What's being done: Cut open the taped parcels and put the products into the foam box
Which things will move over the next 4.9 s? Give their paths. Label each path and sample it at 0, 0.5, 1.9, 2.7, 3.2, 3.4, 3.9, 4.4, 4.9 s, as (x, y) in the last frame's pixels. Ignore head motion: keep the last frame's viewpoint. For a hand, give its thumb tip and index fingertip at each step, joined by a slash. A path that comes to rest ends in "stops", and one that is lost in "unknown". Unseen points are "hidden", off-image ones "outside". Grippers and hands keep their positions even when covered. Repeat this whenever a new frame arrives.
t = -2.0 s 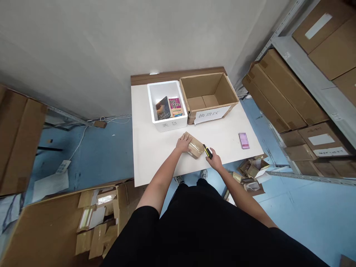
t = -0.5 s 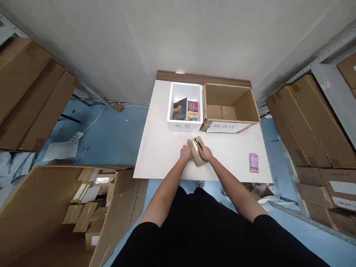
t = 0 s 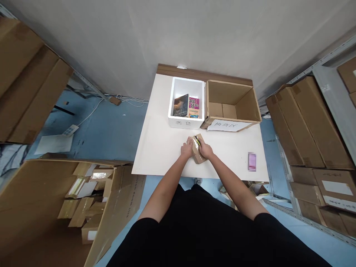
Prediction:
small taped cardboard parcel: (198, 149) (198, 149) (200, 149) (200, 147) (194, 150) (191, 149) stops
black and yellow utility knife: (199, 145) (198, 144) hidden (222, 165) (209, 149) (206, 142) (207, 147) (206, 159) (207, 160)
left hand: (196, 156)/(194, 139) (196, 156)/(194, 139) (197, 156)/(193, 139) (196, 155)/(192, 137) (194, 154)/(182, 144) (189, 156)/(178, 146) (199, 156)/(196, 144) stops
right hand: (199, 146)/(199, 139) (195, 149)/(198, 139) (207, 163)/(204, 154) (222, 168)/(224, 159) (203, 150)/(210, 143) (199, 148)/(205, 138) (204, 147)/(208, 142) (205, 157)/(206, 151) (206, 158)/(206, 152)

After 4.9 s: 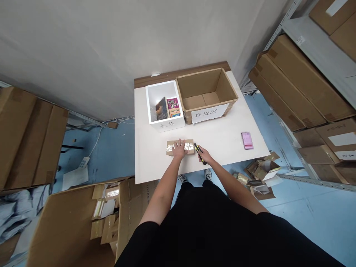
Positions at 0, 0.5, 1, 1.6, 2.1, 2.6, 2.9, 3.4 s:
black and yellow utility knife: (199, 153) (199, 154) (202, 156) (187, 135) (198, 149) (198, 145) (197, 151) (200, 153)
right hand: (197, 150)/(198, 145) (198, 153)/(197, 148) (198, 156)/(201, 150) (181, 138)/(188, 132) (192, 152)/(197, 143) (195, 142)/(196, 140) (194, 148)/(194, 146) (196, 149)/(195, 148)

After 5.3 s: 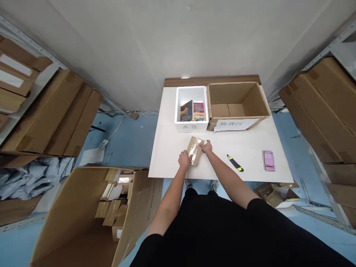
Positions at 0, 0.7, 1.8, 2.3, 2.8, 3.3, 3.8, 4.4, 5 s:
small taped cardboard parcel: (194, 151) (195, 152) (196, 154) (196, 153) (195, 153) (196, 152) (185, 153) (196, 150) (191, 149)
left hand: (191, 155)/(187, 152) (189, 151)/(190, 152) (193, 165)/(191, 164) (192, 161)/(190, 154) (194, 161)/(192, 149) (200, 165)/(195, 153) (185, 161)/(180, 155) (193, 157)/(191, 154) (191, 161)/(185, 144)
right hand: (199, 144)/(206, 140) (195, 150)/(202, 145) (206, 151)/(210, 145) (206, 151)/(209, 146) (199, 153)/(201, 147) (198, 156)/(199, 149) (191, 153)/(190, 152) (199, 158)/(199, 152) (217, 157)/(216, 148)

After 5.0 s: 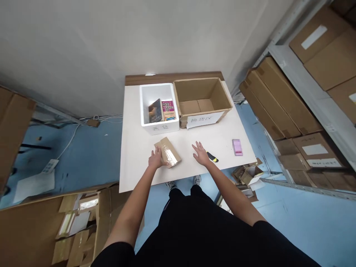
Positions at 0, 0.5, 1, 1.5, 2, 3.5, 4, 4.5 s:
black and yellow utility knife: (211, 156) (209, 155) (172, 145) (169, 148) (170, 150) (190, 152) (187, 147) (179, 145)
left hand: (168, 164)/(160, 147) (173, 161)/(162, 147) (176, 163)/(165, 148) (178, 160)/(168, 147) (176, 161)/(168, 147) (177, 159)/(166, 149) (176, 160)/(179, 154) (178, 163)/(175, 156)
right hand: (194, 155)/(192, 146) (210, 159)/(209, 151) (173, 148)/(170, 139) (170, 150)/(166, 142) (171, 153)/(169, 145) (185, 155)/(191, 145) (181, 153)/(187, 140) (177, 155)/(177, 140)

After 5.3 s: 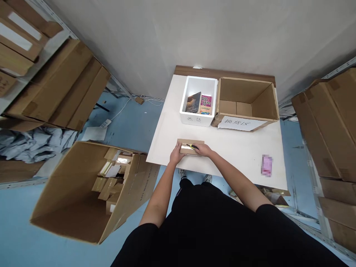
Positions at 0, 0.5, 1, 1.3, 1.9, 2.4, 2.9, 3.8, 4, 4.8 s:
black and yellow utility knife: (195, 148) (196, 147) (202, 145) (210, 147) (208, 144) (209, 152) (210, 149) (209, 155) (208, 155) (209, 145)
left hand: (186, 154)/(182, 142) (186, 153)/(182, 142) (186, 153)/(182, 142) (186, 153)/(182, 143) (198, 156)/(199, 148) (197, 157)/(198, 150) (196, 157)/(198, 149) (197, 148)/(197, 140) stops
right hand: (195, 149)/(192, 146) (195, 149)/(192, 146) (203, 148)/(200, 147) (211, 150)/(209, 148) (201, 146)/(206, 143) (206, 148)/(205, 149) (205, 151)/(210, 154) (206, 156)/(206, 150) (205, 156)/(206, 151) unknown

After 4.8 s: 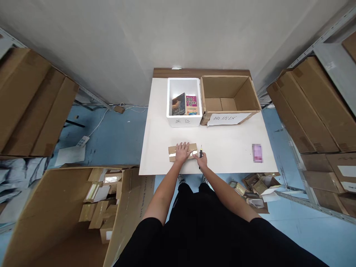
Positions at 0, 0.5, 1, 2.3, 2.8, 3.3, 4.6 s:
small taped cardboard parcel: (183, 152) (194, 149) (188, 146) (186, 151) stops
black and yellow utility knife: (203, 144) (202, 137) (204, 144) (207, 154) (207, 155) (205, 155) (218, 150)
left hand: (191, 150)/(189, 142) (193, 157)/(193, 148) (191, 159)/(193, 149) (194, 160)/(192, 152) (195, 154)/(192, 144) (193, 151)/(191, 143) (194, 150)/(191, 144)

